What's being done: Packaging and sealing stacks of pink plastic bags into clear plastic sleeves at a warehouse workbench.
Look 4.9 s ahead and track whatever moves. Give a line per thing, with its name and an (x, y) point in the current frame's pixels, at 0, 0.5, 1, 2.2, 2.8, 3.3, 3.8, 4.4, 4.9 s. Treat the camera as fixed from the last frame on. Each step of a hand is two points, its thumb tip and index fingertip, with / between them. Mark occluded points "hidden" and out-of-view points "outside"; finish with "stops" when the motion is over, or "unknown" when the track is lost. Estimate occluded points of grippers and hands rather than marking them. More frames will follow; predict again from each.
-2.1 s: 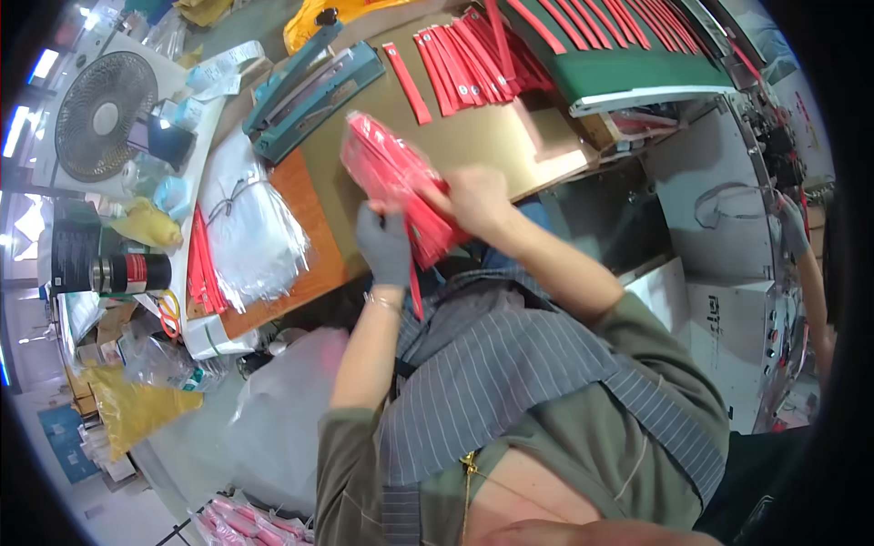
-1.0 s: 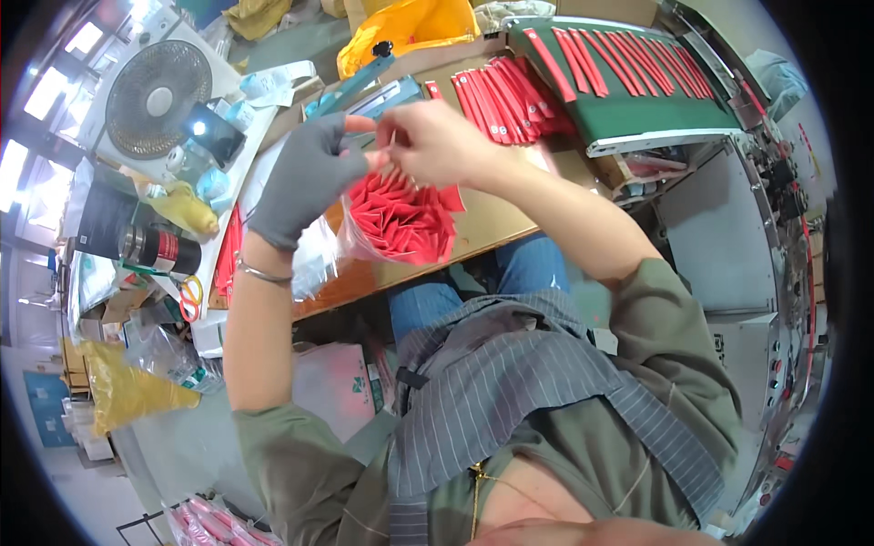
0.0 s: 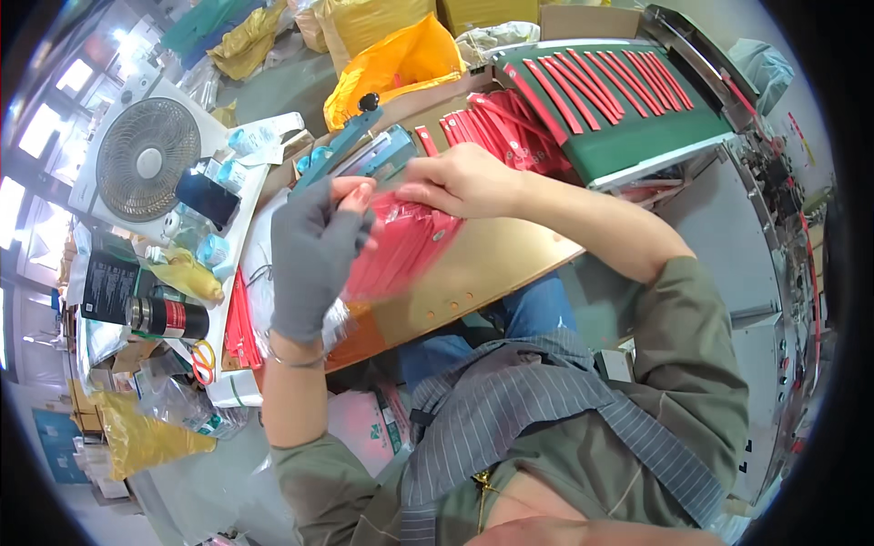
pink bag stack in clear sleeve: (399, 246) (390, 232) (370, 219) (363, 273) stops
stack of narrow pink bags: (498, 134) (498, 134) (498, 134) (498, 134) (498, 134) (491, 156) (477, 174) (442, 183) (486, 299)
clear plastic sleeve: hidden hidden hidden (296, 293) (369, 258) (359, 208) (412, 187) (375, 171) (390, 222)
teal heat sealer: (358, 156) (339, 170) (340, 178) (349, 169) stops
left hand: (361, 195)/(369, 186) (375, 221)/(377, 215) (353, 215)/(353, 212) (279, 289)/(273, 290) (362, 266)/(372, 256) (366, 210)/(361, 190) (451, 148)/(436, 154) (452, 215)/(427, 174) (435, 274)/(466, 258)
right hand: (407, 202)/(420, 185) (332, 106)/(353, 94) (369, 120)/(378, 120) (483, 265)/(478, 254) (378, 277)/(394, 270) (455, 153)/(485, 104) (476, 138)/(501, 140) (449, 195)/(445, 114) (434, 233)/(408, 220)

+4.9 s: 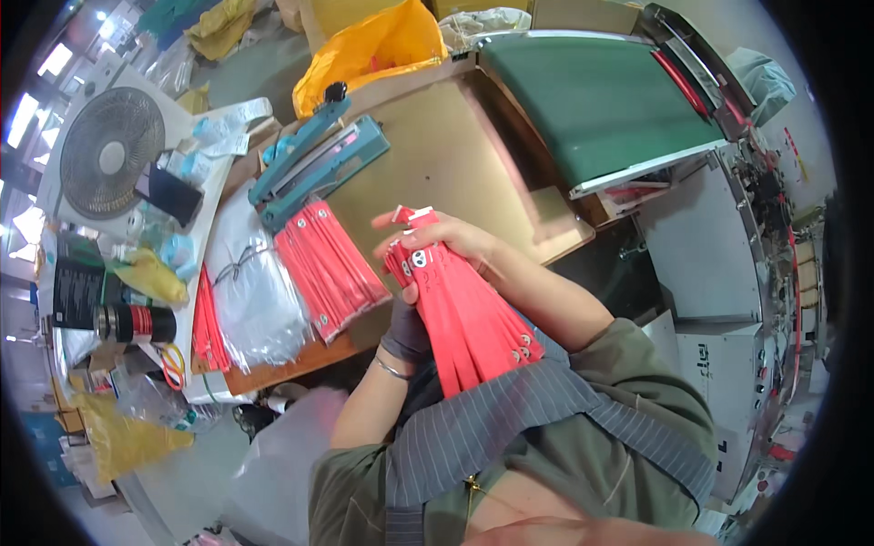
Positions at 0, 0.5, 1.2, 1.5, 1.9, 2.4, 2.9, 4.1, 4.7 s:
stack of narrow pink bags: (462, 307) (467, 326) (475, 330) (428, 183) (431, 195) (434, 230) (389, 247) (319, 274) (319, 274)
clear plastic sleeve: (360, 227) (379, 283) (401, 295) (439, 201) (430, 194) (434, 230) (387, 239) (319, 274) (319, 274)
left hand: (408, 284)/(442, 265) (411, 305)/(403, 280) (487, 322)/(468, 318) (380, 210)/(380, 220) (370, 160)/(373, 167) (420, 196)/(424, 196) (367, 222)/(363, 210) (296, 265)/(284, 255) (486, 380)/(483, 353)
right hand: (408, 243)/(380, 224) (456, 227)/(420, 233) (483, 292)/(487, 284) (483, 140)/(481, 130) (490, 137)/(491, 134) (456, 185)/(477, 143) (359, 67)/(374, 71) (497, 277)/(497, 275) (517, 390)/(526, 363)

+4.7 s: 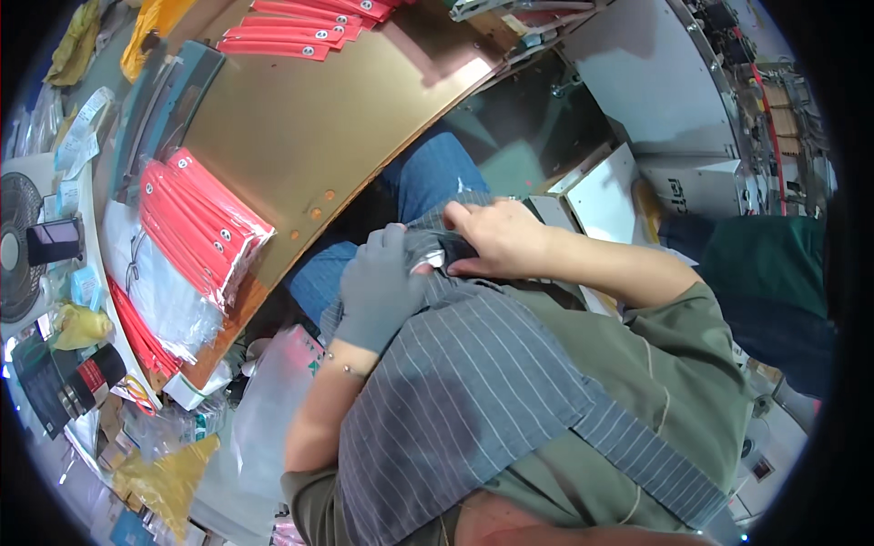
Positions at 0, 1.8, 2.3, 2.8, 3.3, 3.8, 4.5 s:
spare grey work glove: hidden (419, 268) (317, 109) (371, 68) (336, 109) (271, 142) (311, 152)
crumpled white tissue: (433, 259) (485, 242) (328, 169) (436, 250) hidden hidden hidden
left hand: (419, 268)/(402, 237) (392, 247)/(387, 235) (311, 180)/(309, 162) (415, 242)/(399, 229) (388, 231)/(371, 212) (191, 200)/(226, 192) (257, 210)/(285, 216)
right hand: (461, 270)/(463, 233) (465, 250)/(439, 238) (326, 130)/(310, 119) (377, 99)/(364, 104) (368, 107)/(354, 128) (280, 156)/(260, 98) (292, 133)/(270, 124)

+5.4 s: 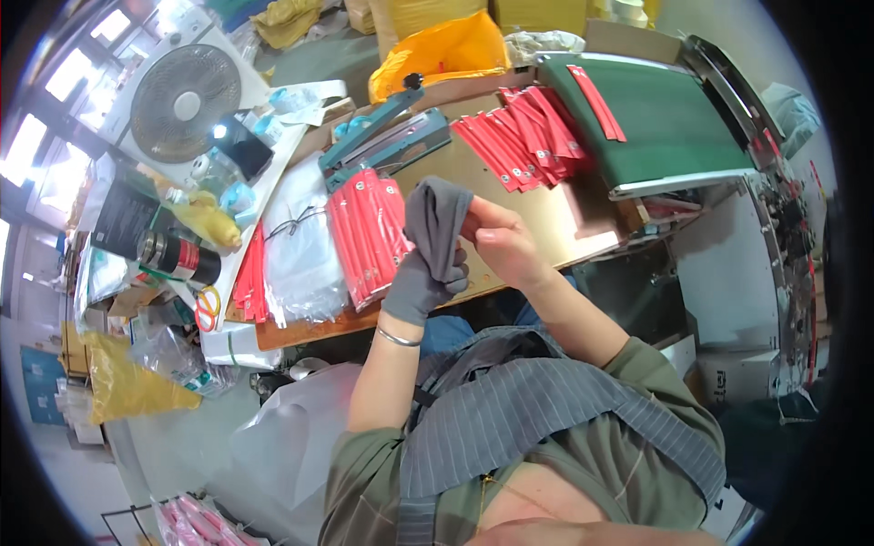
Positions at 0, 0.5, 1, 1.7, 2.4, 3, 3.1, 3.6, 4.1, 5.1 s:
stack of narrow pink bags: (522, 136) (522, 136) (522, 136) (522, 136) (507, 161) (481, 157) (479, 183) (470, 290) (463, 302) (517, 290)
clear plastic sleeve: hidden hidden hidden hidden hidden hidden hidden (304, 262) (345, 248) (518, 277)
spare grey work glove: (437, 222) (330, 235) (324, 212) (317, 181) stops
left hand: (437, 234)/(441, 242) (297, 228)/(317, 220) (327, 252)/(342, 251) (381, 249)/(388, 246) (482, 117)/(491, 128) (492, 201)/(479, 163) (488, 214)/(481, 177) (343, 250)/(341, 248) (342, 229)/(352, 237) (518, 315)/(492, 327)
right hand: (487, 225)/(440, 198) (477, 57)/(461, 57) (419, 118)/(432, 110) (423, 159)/(430, 123) (497, 126)/(513, 146) (478, 171)/(480, 112) (464, 177)/(477, 132) (435, 233)/(433, 231) (427, 235)/(414, 228) (539, 300)/(545, 300)

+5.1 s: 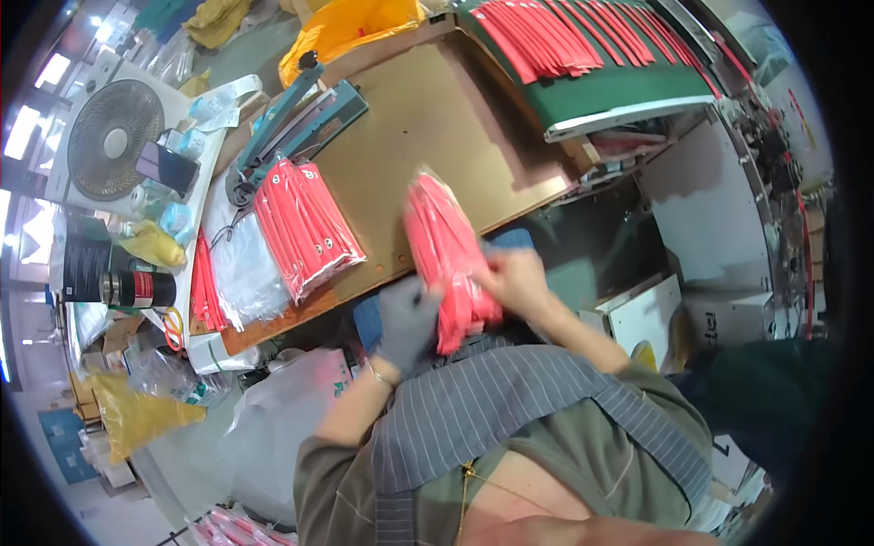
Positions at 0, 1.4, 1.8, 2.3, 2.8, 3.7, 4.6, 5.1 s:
stack of narrow pink bags: (448, 259) (398, 151) (365, 146) (351, 178) (344, 163) (340, 197) stops
clear plastic sleeve: (444, 246) (399, 151) (367, 146) (350, 173) (345, 163) (340, 197) stops
spare grey work glove: (240, 186) (240, 186) (240, 186) (240, 186) (240, 186) (290, 163) (351, 153) (382, 119)
left hand: (447, 288)/(424, 304) (331, 118)/(339, 119) (329, 126)/(341, 121) (350, 162)/(346, 152) (328, 147)/(331, 151) (280, 180)/(270, 180) (244, 188)/(244, 184) (377, 183)/(368, 197)
right hand: (472, 268)/(483, 265) (449, 81)/(452, 76) (383, 81)/(387, 55) (329, 59)/(349, 55) (337, 68)/(342, 64) (320, 176)/(316, 156) (389, 151)/(335, 168) (391, 105)/(383, 119)

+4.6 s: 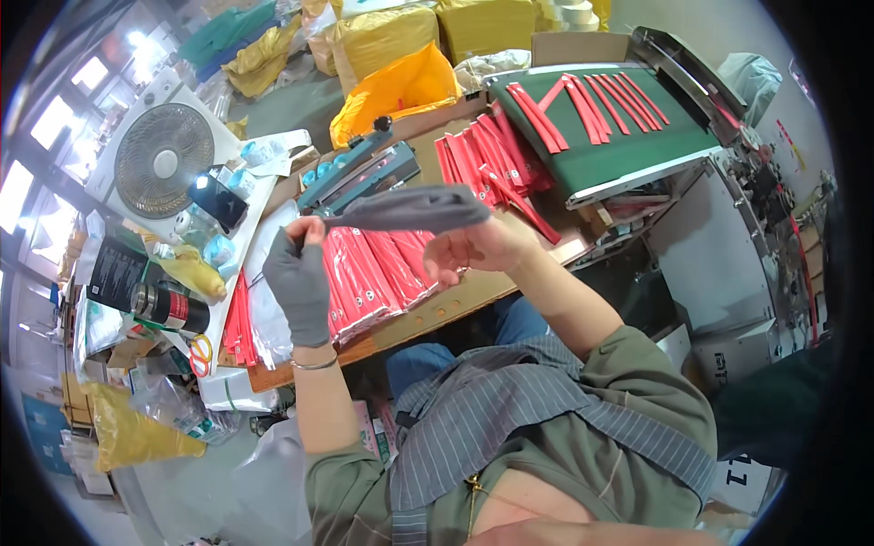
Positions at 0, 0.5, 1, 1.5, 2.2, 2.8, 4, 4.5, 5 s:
spare grey work glove: (412, 209) (432, 184) (448, 186) (456, 204) (472, 229) (454, 220) (405, 240) (297, 213) (297, 185)
left hand: (316, 227)/(316, 223) (425, 239)/(416, 251) (474, 262)/(466, 267) (400, 231)/(400, 225) (427, 277)/(415, 254) (439, 274)/(424, 251) (331, 263)/(333, 254) (320, 202)/(306, 197) (472, 188)/(442, 174)
right hand: (453, 208)/(399, 220) (440, 172)/(432, 184) (428, 197)/(425, 198) (440, 232)/(426, 218) (462, 236)/(443, 236) (426, 215)/(409, 203) (431, 239)/(410, 222) (448, 175)/(477, 132) (484, 146)/(525, 133)

